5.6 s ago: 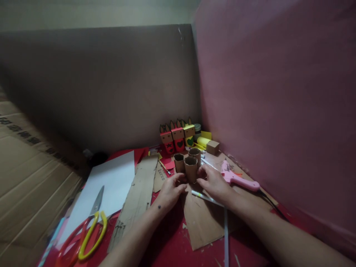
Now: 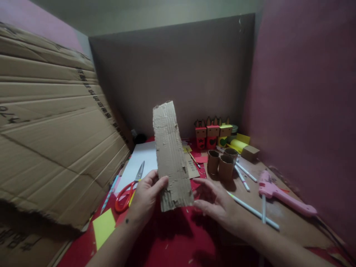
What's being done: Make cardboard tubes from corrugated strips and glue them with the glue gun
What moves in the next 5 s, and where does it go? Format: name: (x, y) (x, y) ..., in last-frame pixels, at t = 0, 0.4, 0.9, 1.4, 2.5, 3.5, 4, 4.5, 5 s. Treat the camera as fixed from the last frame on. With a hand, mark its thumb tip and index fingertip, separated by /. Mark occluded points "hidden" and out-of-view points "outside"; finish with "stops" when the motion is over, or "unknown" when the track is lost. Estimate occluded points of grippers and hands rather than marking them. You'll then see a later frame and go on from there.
corrugated cardboard strip: (171, 157) (181, 164) (185, 179) (181, 187) (184, 189) (199, 187) (199, 188) (193, 182) (194, 180)
left hand: (170, 177)/(170, 172) (180, 171)/(182, 166) (186, 175)/(189, 172) (168, 164)/(176, 164) (159, 159)/(172, 160) (186, 177)/(189, 178) (185, 178)/(186, 183) (182, 174)/(183, 177) (196, 202)/(204, 190)
right hand: (196, 202)/(192, 183) (200, 204)/(191, 190) (197, 206)/(189, 186) (197, 212)/(187, 193) (201, 213)/(186, 200) (210, 177)/(188, 209) (211, 173)/(192, 210) (214, 172)/(191, 198) (210, 175)/(191, 184)

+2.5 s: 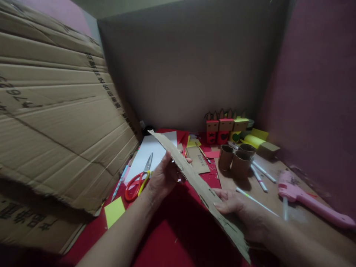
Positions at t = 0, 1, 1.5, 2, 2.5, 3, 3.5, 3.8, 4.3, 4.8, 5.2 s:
corrugated cardboard strip: (196, 184) (212, 182) (212, 184) (206, 177) (206, 175) (205, 178) (202, 175) (201, 174) (202, 177) (204, 180) (204, 184)
left hand: (169, 151)/(183, 153) (198, 172)/(200, 173) (197, 172)/(197, 177) (193, 168)/(193, 171) (209, 199)/(219, 187) (220, 206)/(227, 206) (219, 201)/(222, 205) (212, 190)/(216, 194) (195, 170)/(195, 172) (200, 183)/(205, 184) (208, 204)/(213, 205)
right hand: (215, 211)/(197, 196) (225, 174)/(201, 205) (227, 169)/(206, 207) (230, 168)/(204, 195) (224, 171)/(203, 179) (221, 175)/(211, 182) (219, 179)/(217, 191) (218, 179)/(214, 190) (219, 180)/(204, 186) (221, 181)/(203, 189) (221, 191)/(205, 186)

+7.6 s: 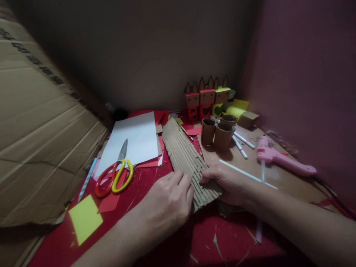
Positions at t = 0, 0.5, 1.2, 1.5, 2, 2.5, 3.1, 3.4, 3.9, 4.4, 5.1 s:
corrugated cardboard strip: (188, 160) (189, 160) (188, 161) (188, 161) (187, 162) (186, 157) (185, 154) (184, 152) (171, 148) (172, 149) (174, 155)
left hand: (189, 191)/(188, 194) (183, 180)/(183, 188) (172, 167)/(171, 171) (170, 164)/(174, 166) (187, 178)/(184, 185) (170, 167)/(173, 169) (176, 170)/(177, 177) (176, 170)/(173, 176) (176, 174)/(170, 180) (178, 176)/(173, 186) (179, 175)/(173, 185)

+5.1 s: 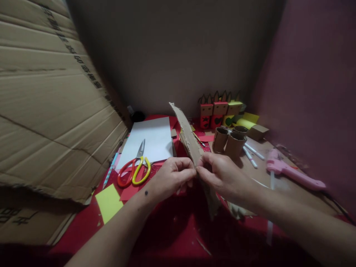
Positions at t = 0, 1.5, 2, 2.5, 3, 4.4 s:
corrugated cardboard strip: (195, 154) (198, 169) (198, 169) (198, 170) (197, 169) (198, 172)
right hand: (201, 169)/(204, 174) (200, 175)/(200, 180) (197, 175)/(201, 179) (196, 175)/(198, 179) (197, 175)/(200, 178) (196, 170)/(204, 179)

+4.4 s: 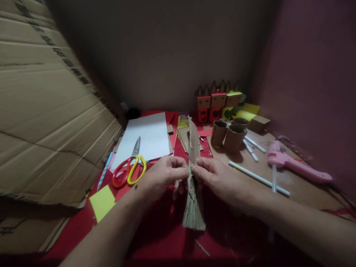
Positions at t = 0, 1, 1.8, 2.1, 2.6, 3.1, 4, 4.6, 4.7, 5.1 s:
corrugated cardboard strip: (194, 171) (196, 175) (186, 166) (189, 158) (169, 170) (170, 169) (178, 176) stops
thin brown paper liner scrap: hidden (201, 164) (193, 149) (199, 138) (203, 139) (232, 199) hidden hidden hidden hidden
left hand: (192, 175)/(189, 179) (190, 175)/(185, 178) (182, 170)/(176, 174) (175, 168)/(170, 171) (160, 171)/(154, 175) (161, 171)/(156, 174) (171, 176)/(169, 180) (170, 176)/(168, 180) (171, 174)/(169, 180) (172, 176)/(171, 180)
right hand: (192, 168)/(200, 177) (204, 169)/(208, 172) (192, 153)/(199, 154) (205, 139)/(213, 137) (213, 137)/(219, 142) (249, 195)/(235, 193) (170, 183)/(169, 183) (178, 181)/(175, 187) (176, 181)/(171, 185) (178, 182)/(170, 189)

